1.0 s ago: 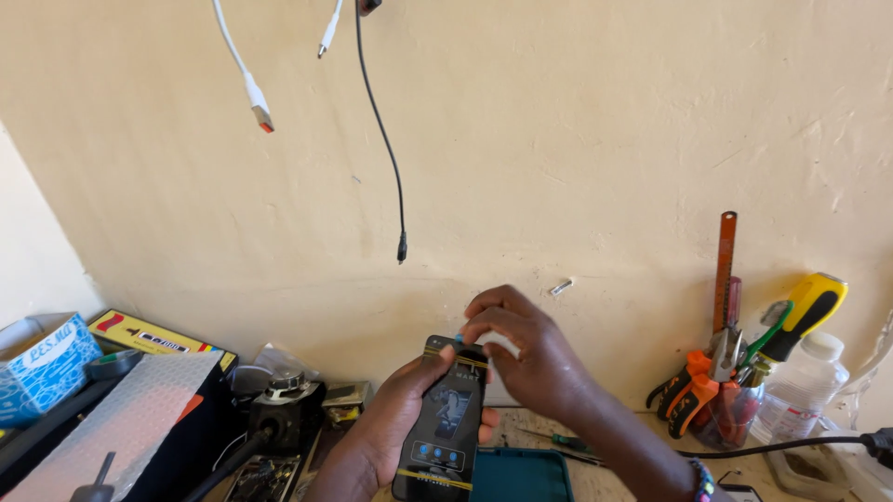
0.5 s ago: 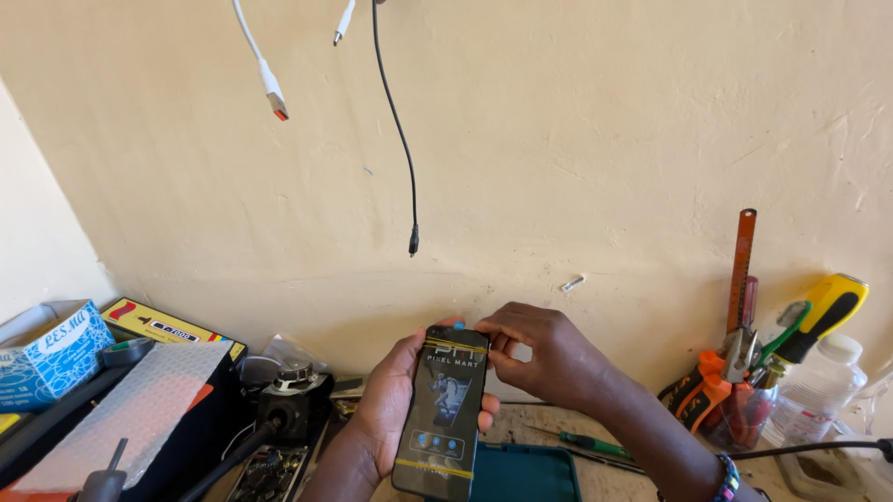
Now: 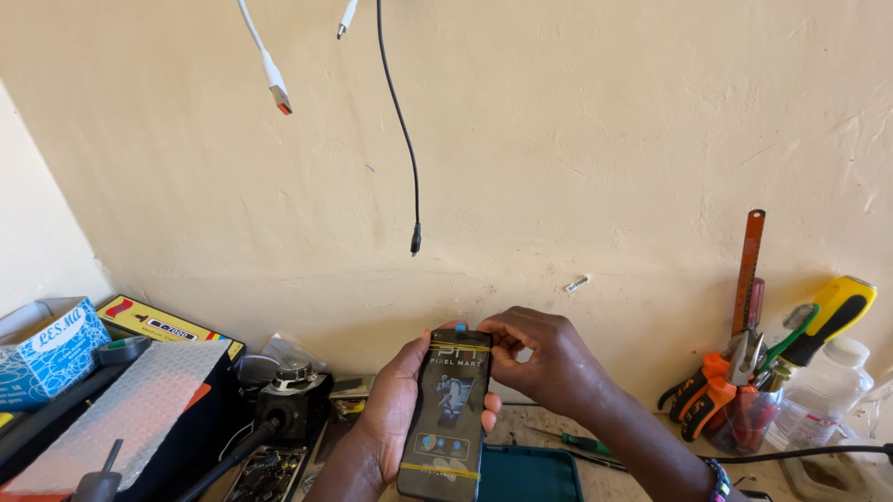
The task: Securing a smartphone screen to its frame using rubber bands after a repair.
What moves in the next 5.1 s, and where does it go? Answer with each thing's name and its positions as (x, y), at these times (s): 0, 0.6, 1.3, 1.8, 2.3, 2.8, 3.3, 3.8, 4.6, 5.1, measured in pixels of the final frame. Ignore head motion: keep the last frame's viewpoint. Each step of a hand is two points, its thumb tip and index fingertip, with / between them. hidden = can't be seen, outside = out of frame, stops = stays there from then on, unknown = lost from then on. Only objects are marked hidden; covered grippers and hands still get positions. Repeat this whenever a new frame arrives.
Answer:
black smartphone with printed screen film: (446, 414) (449, 412) (445, 412) (404, 389) (418, 385) (426, 390) (441, 382) (473, 391) (468, 376) (470, 386)
yellow rubber band: (462, 346) (463, 346) (461, 347) (408, 325) (408, 323) (411, 329) (410, 334) (430, 372) (464, 438) (467, 450)
yellow rubber band: hidden hidden hidden hidden hidden hidden hidden hidden (541, 326) (553, 355)
left hand: (432, 330)/(488, 349) (434, 338)/(480, 335) (421, 323)/(471, 330) (379, 317)/(413, 301) (425, 333)/(447, 325) (419, 338)/(447, 334) (422, 342)/(430, 327) (473, 421)/(482, 398) (483, 382)/(504, 370) (480, 383)/(510, 372)
right hand: (492, 350)/(478, 335) (490, 355)/(478, 334) (489, 356)/(475, 338) (470, 400)/(483, 415) (488, 379)/(491, 374) (498, 386)/(481, 376) (456, 396)/(456, 397) (494, 395)/(481, 394) (554, 317)/(535, 317) (527, 347)/(508, 343)

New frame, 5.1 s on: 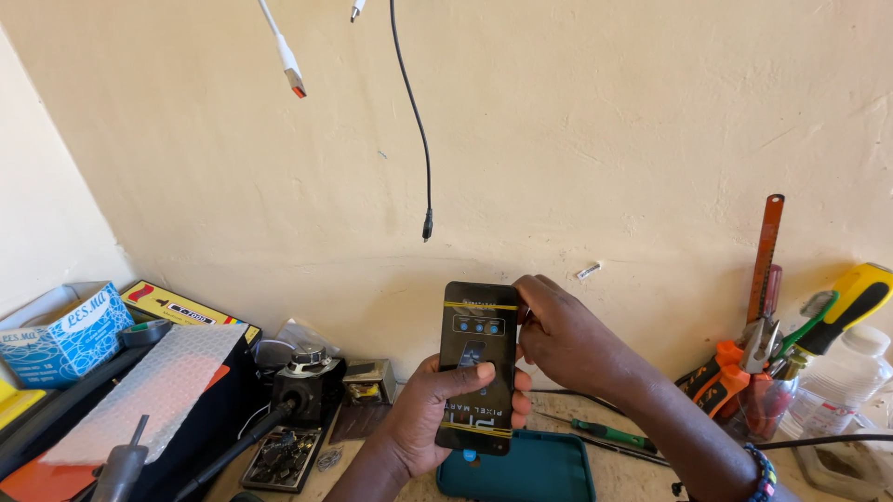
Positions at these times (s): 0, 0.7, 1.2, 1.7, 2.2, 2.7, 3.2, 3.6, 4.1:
black smartphone with printed screen film: (477, 367) (465, 356) (496, 356) (460, 350) (455, 344) (427, 341) (487, 412) (499, 365) (447, 349)
yellow rubber band: (474, 428) (456, 415) hidden hidden hidden (435, 401) (440, 405) (443, 408) (446, 411)
yellow rubber band: (560, 337) (579, 382) (496, 365) (449, 342) (432, 366) (477, 322) (526, 390) (496, 369) (463, 344)
left hand: (488, 363)/(517, 354) (479, 360)/(496, 348) (495, 377)/(509, 369) (477, 353)/(477, 377) (475, 350)/(487, 346) (436, 329)/(465, 306) (498, 431)/(505, 432) (495, 415)/(485, 426) (467, 348)/(488, 343)
right hand: (535, 330)/(516, 326) (547, 384)/(524, 389) (480, 388)/(510, 344) (460, 352)/(473, 364) (450, 451)/(431, 431) (550, 315)/(540, 317) (529, 349)/(522, 351) (460, 381)/(446, 390) (530, 335)/(532, 341)

